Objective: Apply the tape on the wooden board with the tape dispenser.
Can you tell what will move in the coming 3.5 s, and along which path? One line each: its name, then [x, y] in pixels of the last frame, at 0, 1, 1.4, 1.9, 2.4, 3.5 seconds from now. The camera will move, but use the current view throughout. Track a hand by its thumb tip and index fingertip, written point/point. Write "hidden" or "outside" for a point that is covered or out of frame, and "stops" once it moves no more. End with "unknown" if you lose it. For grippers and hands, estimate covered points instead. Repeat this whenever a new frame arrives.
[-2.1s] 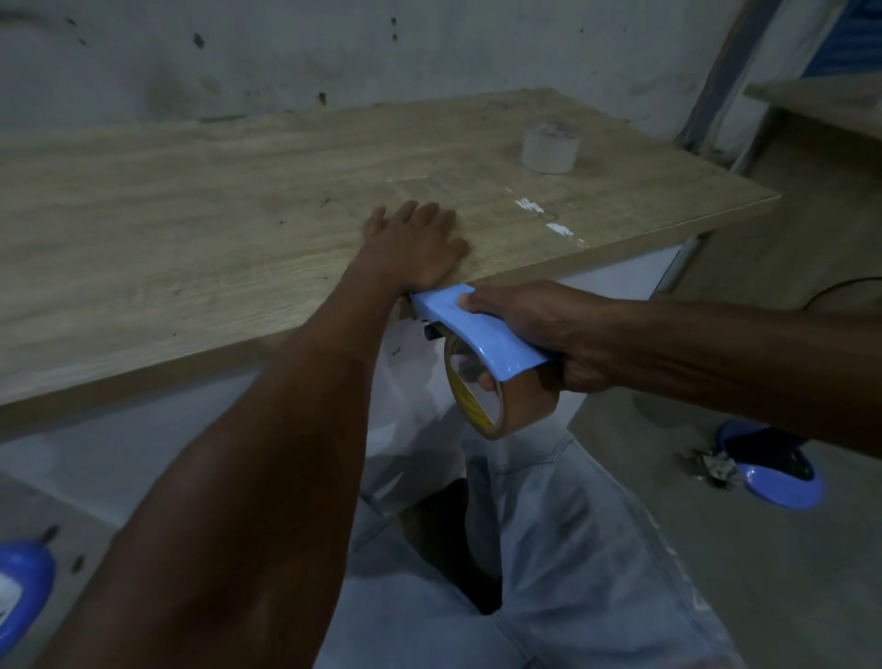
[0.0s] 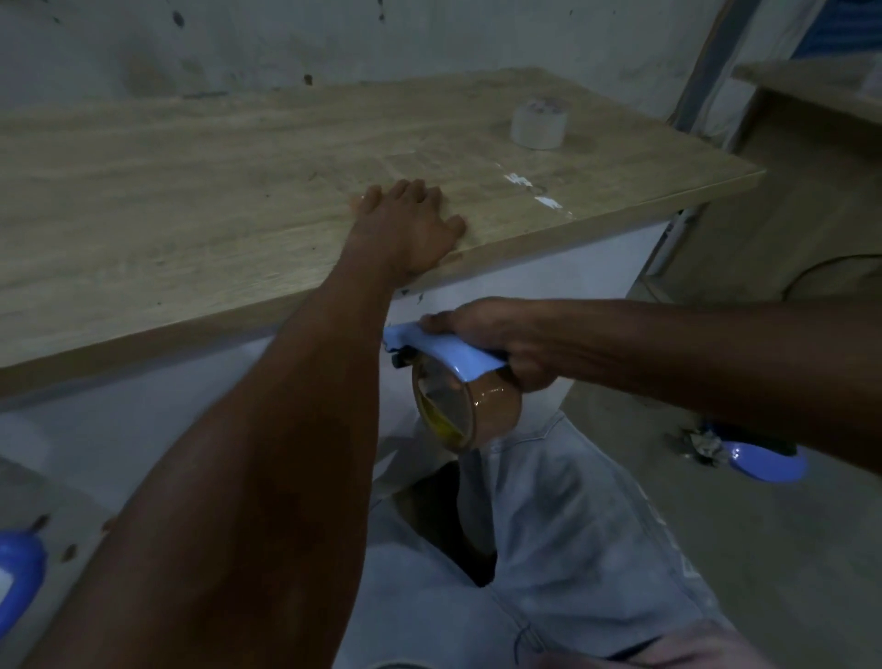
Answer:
blue tape dispenser with brown tape roll: [455, 375] [481, 177] [439, 137] [426, 124] [422, 119] [420, 116]
left hand: [460, 218]/[434, 196] [408, 201]/[396, 162] [370, 165]/[351, 164] [297, 164]/[264, 155] stops
right hand: [423, 320]/[434, 349] [473, 188]/[483, 198] [432, 151]/[452, 154] [415, 163]/[427, 157] [415, 147]/[419, 141] [413, 147]/[418, 137]

